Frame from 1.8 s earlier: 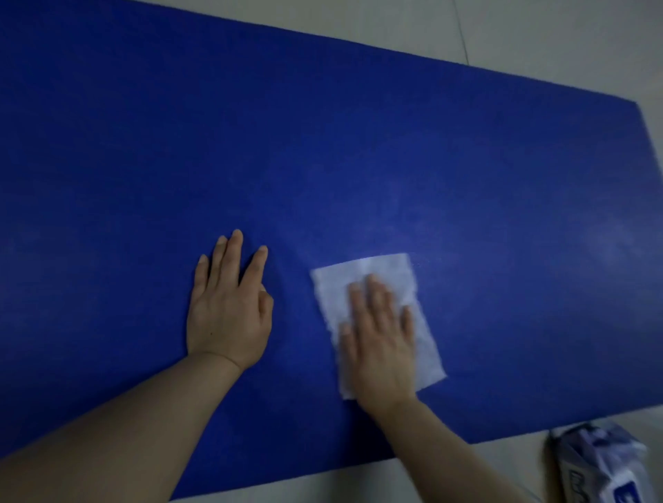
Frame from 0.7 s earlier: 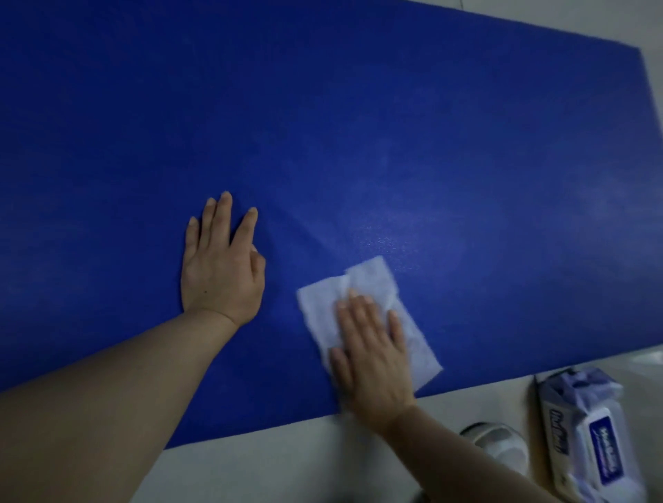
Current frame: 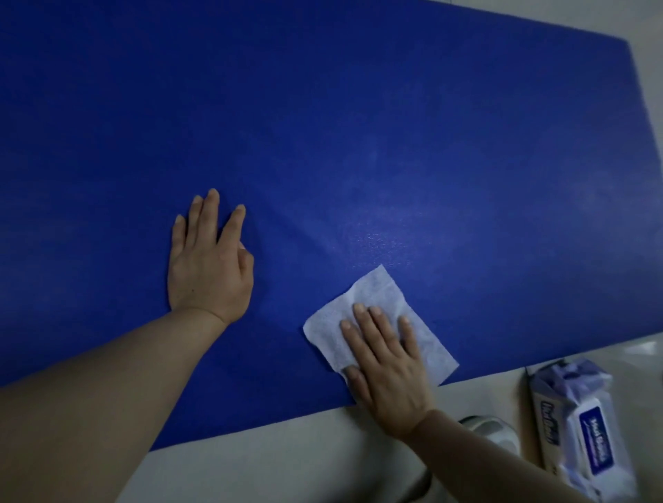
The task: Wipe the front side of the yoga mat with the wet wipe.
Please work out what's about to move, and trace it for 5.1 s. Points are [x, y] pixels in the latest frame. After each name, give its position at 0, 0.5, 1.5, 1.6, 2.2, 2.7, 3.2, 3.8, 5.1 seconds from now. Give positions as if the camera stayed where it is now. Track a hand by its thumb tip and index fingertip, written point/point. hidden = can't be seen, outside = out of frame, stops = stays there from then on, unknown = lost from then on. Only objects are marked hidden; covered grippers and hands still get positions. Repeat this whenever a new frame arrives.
white wet wipe: [380, 338] [404, 332] [420, 191] [417, 169] [438, 54] [444, 48] [497, 57] [430, 38] [501, 106]
left hand: [235, 241]/[230, 203] [236, 243]/[230, 203] [348, 124]/[350, 87] [369, 102]/[367, 61] [380, 96]/[364, 74] [375, 104]/[360, 86] [379, 98]/[362, 83] stops
right hand: [345, 357]/[347, 314] [373, 331]/[383, 295] [401, 181]/[408, 155] [391, 161]/[395, 130] [415, 46]/[419, 16] [423, 40]/[426, 10] [474, 45]/[483, 21] [408, 25]/outside [481, 87]/[495, 68]

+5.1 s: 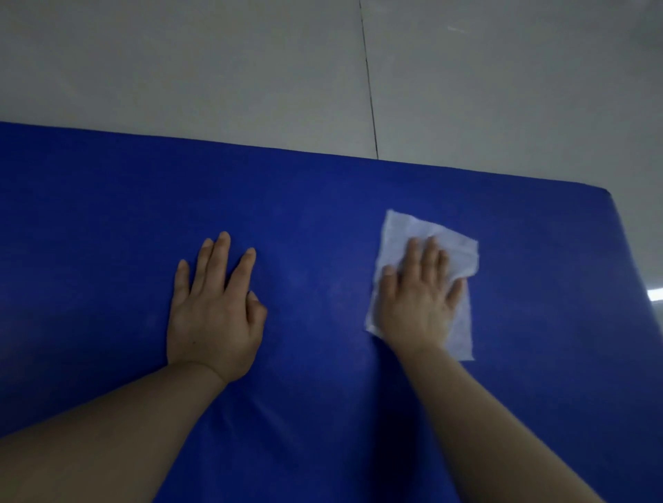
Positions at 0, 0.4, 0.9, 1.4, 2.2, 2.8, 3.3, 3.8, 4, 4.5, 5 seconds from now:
white wet wipe: [426, 286] [444, 304] [458, 328] [436, 371] [338, 424] [362, 469] [422, 457] [412, 465] outside [334, 370] outside
left hand: [248, 290]/[241, 253] [249, 290]/[241, 251] [249, 290]/[241, 250] [247, 288]/[243, 248] [237, 407]/[241, 357] [237, 407]/[240, 358] [231, 411]/[239, 361] outside outside outside outside
right hand: [396, 263]/[421, 235] [411, 287]/[430, 258] [422, 310]/[444, 281] [394, 357]/[415, 317] [295, 430]/[310, 367] [325, 477]/[329, 416] [386, 458]/[394, 402] [380, 466]/[392, 407] outside/[374, 448] [296, 364]/[316, 314] outside/[353, 451]

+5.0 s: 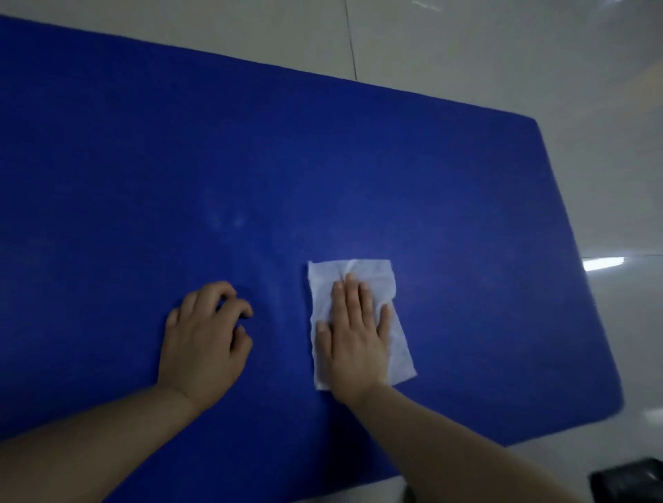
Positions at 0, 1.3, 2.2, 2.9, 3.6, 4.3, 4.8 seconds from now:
white wet wipe: [357, 323] [323, 421] [404, 403] [413, 387] [424, 262] [421, 236] [415, 128]
left hand: [237, 328]/[241, 320] [270, 360]/[281, 357] [269, 366]/[288, 354] [298, 343]/[325, 305] [330, 276]/[350, 245] [394, 115]/[390, 85] [391, 116]/[384, 97]
right hand: [324, 319]/[344, 281] [290, 419]/[307, 372] [373, 395]/[390, 355] [391, 370]/[409, 333] [410, 251]/[417, 216] [403, 217]/[406, 199] [405, 105]/[392, 94]

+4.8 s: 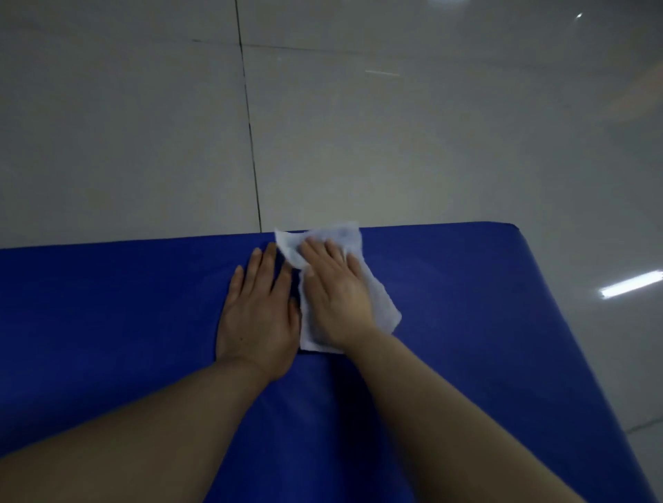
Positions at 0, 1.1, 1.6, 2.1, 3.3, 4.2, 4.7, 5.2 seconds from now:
white wet wipe: [336, 289] [382, 257] [396, 271] [438, 301] [395, 361] [512, 450] outside outside
left hand: [293, 287]/[288, 251] [290, 293]/[286, 258] [290, 291]/[285, 257] [292, 289]/[286, 253] [295, 398]/[301, 357] [305, 418]/[308, 368] [303, 418]/[307, 369] outside/[300, 451]
right hand: [310, 272]/[304, 239] [340, 241]/[345, 209] [370, 259]/[374, 220] [407, 284]/[423, 245] [362, 354]/[355, 309] [457, 437]/[480, 381] [385, 502]/[384, 441] outside/[384, 446]

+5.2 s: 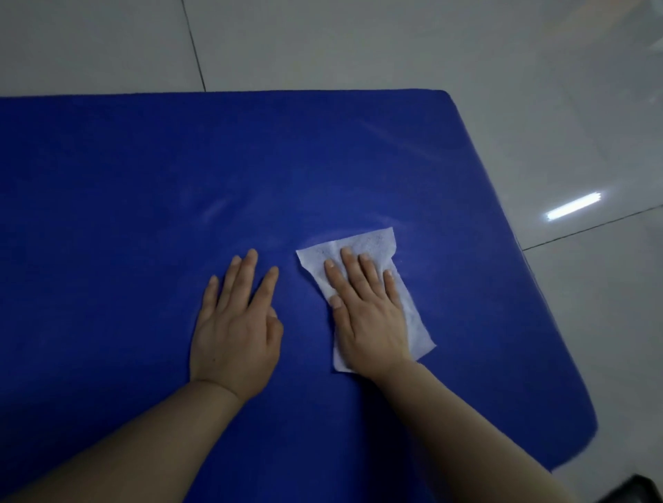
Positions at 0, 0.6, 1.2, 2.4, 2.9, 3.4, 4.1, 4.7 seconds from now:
white wet wipe: [366, 299] [390, 334] [442, 329] [424, 463] [462, 445] [470, 431] [431, 447] [407, 163]
left hand: [268, 305]/[264, 268] [268, 305]/[264, 268] [268, 306]/[265, 267] [293, 374]/[295, 329] [293, 374]/[297, 330] [291, 372]/[296, 327] [313, 312]/[317, 282] [330, 197]/[322, 167]
right hand: [337, 293]/[333, 259] [362, 339]/[349, 299] [413, 319]/[412, 279] [383, 446]/[393, 396] [428, 429]/[451, 384] [443, 422]/[445, 373] [352, 474]/[373, 404] [371, 125]/[375, 98]

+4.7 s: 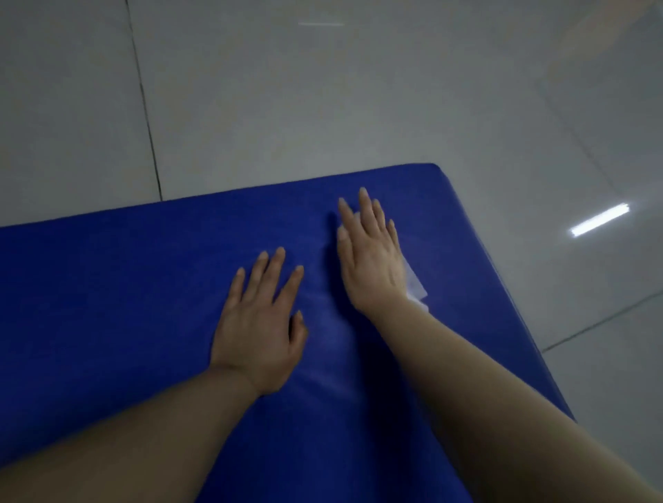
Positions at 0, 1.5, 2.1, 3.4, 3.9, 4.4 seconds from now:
white wet wipe: [388, 264] [449, 187] [447, 206] [482, 273] [463, 310] [491, 344]
right hand: [342, 225]/[346, 191] [431, 173]/[442, 154] [422, 198]/[430, 170] [455, 256]/[468, 226] [439, 302]/[453, 270] [467, 324]/[487, 292]

